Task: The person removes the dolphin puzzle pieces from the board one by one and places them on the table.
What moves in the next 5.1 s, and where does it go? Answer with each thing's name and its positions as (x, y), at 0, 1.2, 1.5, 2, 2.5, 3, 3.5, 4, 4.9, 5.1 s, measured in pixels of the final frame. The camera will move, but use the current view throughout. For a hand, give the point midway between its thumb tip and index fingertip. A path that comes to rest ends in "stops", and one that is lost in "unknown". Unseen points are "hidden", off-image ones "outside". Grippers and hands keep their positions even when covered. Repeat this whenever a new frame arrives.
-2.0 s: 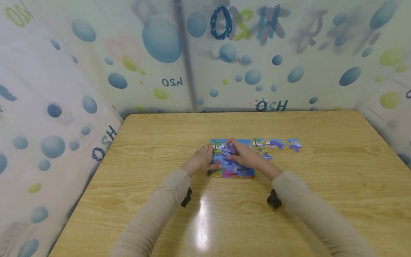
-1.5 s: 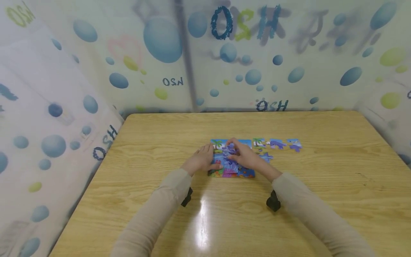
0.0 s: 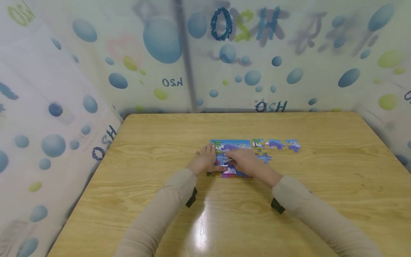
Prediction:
puzzle piece with pale dolphin body: (227, 158) (234, 145) (239, 149) (244, 150) (263, 147) (281, 158) stops
right hand: (227, 162) (230, 148) (238, 149) (242, 150) (261, 149) (280, 159) (281, 161) (277, 153) (235, 156) (236, 157)

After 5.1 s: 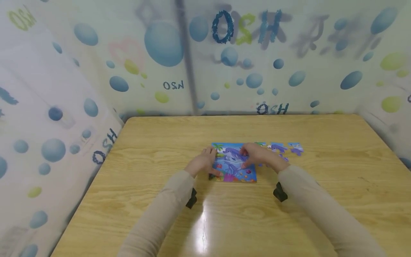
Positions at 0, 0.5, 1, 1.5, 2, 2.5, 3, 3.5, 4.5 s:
blue puzzle piece with dolphin snout: (246, 159) (246, 159) (247, 157) (255, 153) (278, 154) (299, 160) (303, 163) stops
right hand: (238, 161) (238, 160) (239, 158) (248, 154) (274, 152) (295, 159) (300, 159) (299, 158) (218, 165)

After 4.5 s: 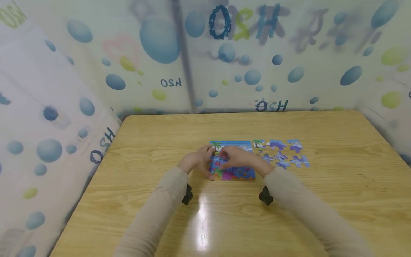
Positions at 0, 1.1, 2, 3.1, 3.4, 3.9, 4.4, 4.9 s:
corner puzzle piece with green coral: (216, 173) (216, 169) (234, 179) (237, 179) (246, 171) (265, 170) (268, 176) (266, 176)
right hand: (217, 163) (213, 168) (232, 176) (236, 175) (245, 167) (266, 168) (267, 174) (268, 173)

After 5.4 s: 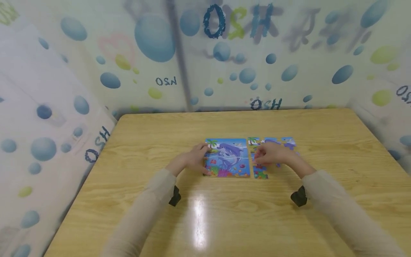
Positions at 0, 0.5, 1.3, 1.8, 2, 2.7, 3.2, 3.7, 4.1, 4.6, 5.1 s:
edge puzzle piece with pink coral: (226, 171) (225, 170) (224, 169) (225, 168) (227, 167) (262, 157) (280, 170) (280, 174) stops
left hand: (209, 160) (220, 165) stops
right hand: (252, 162) (223, 165) (223, 169) (223, 169) (223, 167) (260, 157) (280, 168) (281, 170) (280, 169) (246, 163) (233, 163)

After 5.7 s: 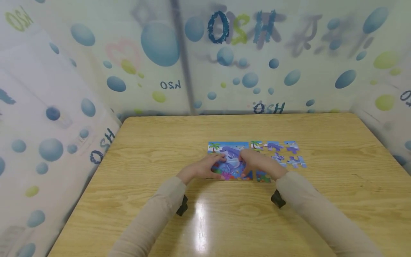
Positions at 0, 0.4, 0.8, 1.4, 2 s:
corner puzzle piece with red fish: (245, 173) (245, 172) (247, 167) (283, 170) (307, 176)
right hand: (237, 170) (236, 168) (238, 167) (276, 168) (306, 174)

